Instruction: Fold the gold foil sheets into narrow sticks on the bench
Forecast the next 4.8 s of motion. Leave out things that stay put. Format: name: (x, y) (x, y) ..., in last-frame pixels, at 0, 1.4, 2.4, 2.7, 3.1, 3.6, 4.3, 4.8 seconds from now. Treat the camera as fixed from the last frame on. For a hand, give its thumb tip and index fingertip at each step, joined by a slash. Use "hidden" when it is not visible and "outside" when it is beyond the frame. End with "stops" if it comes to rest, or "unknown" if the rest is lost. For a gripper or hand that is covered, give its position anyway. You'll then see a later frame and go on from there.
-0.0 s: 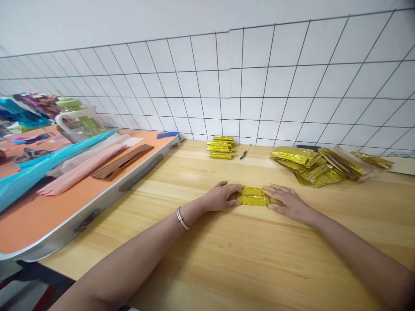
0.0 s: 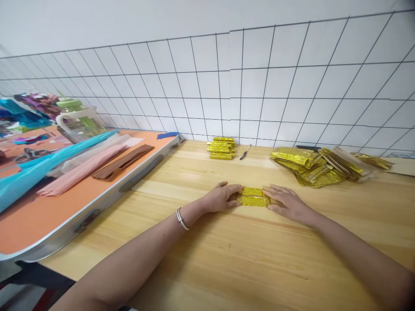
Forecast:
left hand: (239, 204)/(244, 194) (240, 204)/(242, 199) (238, 202)/(238, 205) (239, 201)/(238, 202) stops
right hand: (270, 208)/(263, 192) (274, 205)/(266, 198) (276, 207)/(267, 208) (274, 209)/(267, 206) (274, 207)/(268, 205) (274, 206)/(269, 206) (273, 204)/(272, 207) (272, 204)/(273, 207)

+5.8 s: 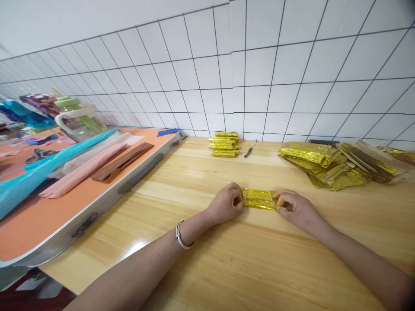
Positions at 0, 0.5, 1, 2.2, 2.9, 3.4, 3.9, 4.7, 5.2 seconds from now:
left hand: (240, 202)/(241, 205) (240, 202)/(241, 204) (242, 203)/(252, 205) (236, 209)/(251, 208) (240, 209)/(245, 209) (241, 204)/(242, 205) (239, 201)/(242, 200) (243, 203)/(246, 202) (243, 205)/(245, 205)
right hand: (280, 208)/(281, 210) (280, 208)/(279, 207) (282, 208)/(270, 207) (279, 216)/(269, 198) (290, 213)/(275, 210) (283, 213)/(276, 208) (285, 212)/(276, 207) (285, 209)/(280, 209) (284, 210)/(284, 213)

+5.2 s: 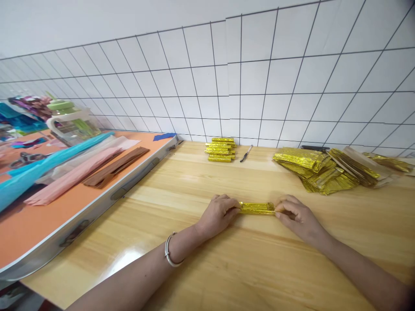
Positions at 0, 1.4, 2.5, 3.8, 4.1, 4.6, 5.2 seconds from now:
left hand: (239, 209)/(241, 210) (240, 204)/(235, 205) (237, 208)/(236, 209) (238, 207)/(234, 201) (243, 210)/(243, 211) (243, 216)/(244, 218) (240, 209)/(237, 212)
right hand: (278, 214)/(278, 217) (276, 208)/(275, 209) (287, 220)/(281, 219) (286, 218)/(280, 218) (288, 217)/(285, 215) (284, 213)/(281, 213) (283, 213)/(277, 214)

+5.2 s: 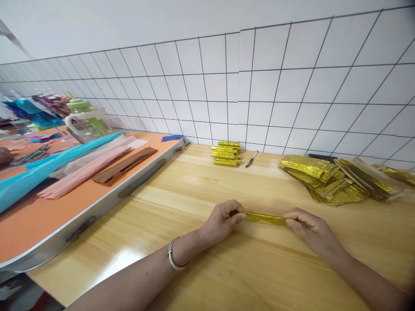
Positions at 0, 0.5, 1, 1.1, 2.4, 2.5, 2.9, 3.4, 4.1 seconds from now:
left hand: (246, 216)/(242, 219) (245, 210)/(241, 217) (247, 211)/(245, 210) (248, 214)/(252, 212) (256, 245)/(262, 222) (254, 242)/(260, 222) (244, 241)/(253, 222) (248, 243)/(256, 224) (249, 236)/(255, 223)
right hand: (290, 223)/(284, 223) (284, 216)/(280, 218) (282, 218)/(280, 220) (282, 218)/(280, 220) (267, 242)/(262, 221) (269, 242)/(264, 222) (287, 248)/(277, 225) (288, 248)/(278, 225) (279, 245)/(275, 227)

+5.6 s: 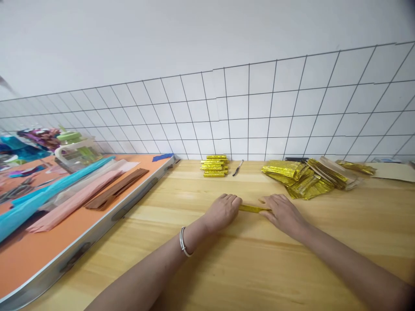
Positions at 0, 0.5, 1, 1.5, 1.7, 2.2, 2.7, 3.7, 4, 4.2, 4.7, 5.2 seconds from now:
gold foil sheet: (252, 209) (256, 198) (257, 204) (255, 201) (254, 198) (254, 196) (253, 194) (252, 196) (251, 196) (250, 197) (250, 208) (250, 208)
left hand: (237, 206)/(238, 208) (248, 194)/(251, 197) (249, 200)/(252, 203) (245, 195)/(246, 200) (244, 193)/(244, 199) (242, 189)/(242, 195) (241, 188)/(239, 195) (242, 194)/(241, 196) (239, 192)/(239, 195) (238, 195)/(238, 197) (241, 206)/(237, 209) (241, 206)/(239, 203)
right hand: (264, 212)/(261, 202) (260, 194)/(262, 202) (257, 200)/(263, 207) (260, 196)/(268, 202) (261, 195)/(269, 201) (262, 194)/(271, 200) (265, 192)/(272, 199) (262, 196)/(261, 199) (261, 200)/(260, 200) (266, 200)/(260, 200) (270, 210)/(259, 204) (264, 210)/(256, 204)

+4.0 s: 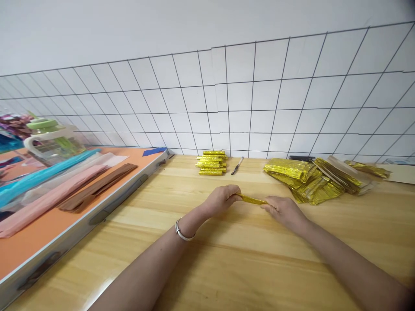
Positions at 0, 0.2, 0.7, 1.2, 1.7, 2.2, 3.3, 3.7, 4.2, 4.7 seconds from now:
gold foil sheet: (252, 200) (250, 201) (250, 213) (250, 213) (251, 212) (249, 215) (253, 219) stops
left hand: (239, 196)/(239, 198) (237, 199)/(237, 200) (241, 212)/(235, 215) (240, 211)/(238, 207) (239, 211)/(239, 210) (233, 221)/(237, 218) (236, 221)/(236, 225) (236, 218)/(233, 224) (235, 220)/(233, 223) (236, 221)/(233, 220)
right hand: (264, 205)/(262, 205) (269, 206)/(261, 204) (273, 217)/(260, 209) (266, 217)/(257, 209) (264, 216)/(262, 210) (268, 225)/(263, 224) (271, 227)/(268, 230) (271, 224)/(272, 228) stops

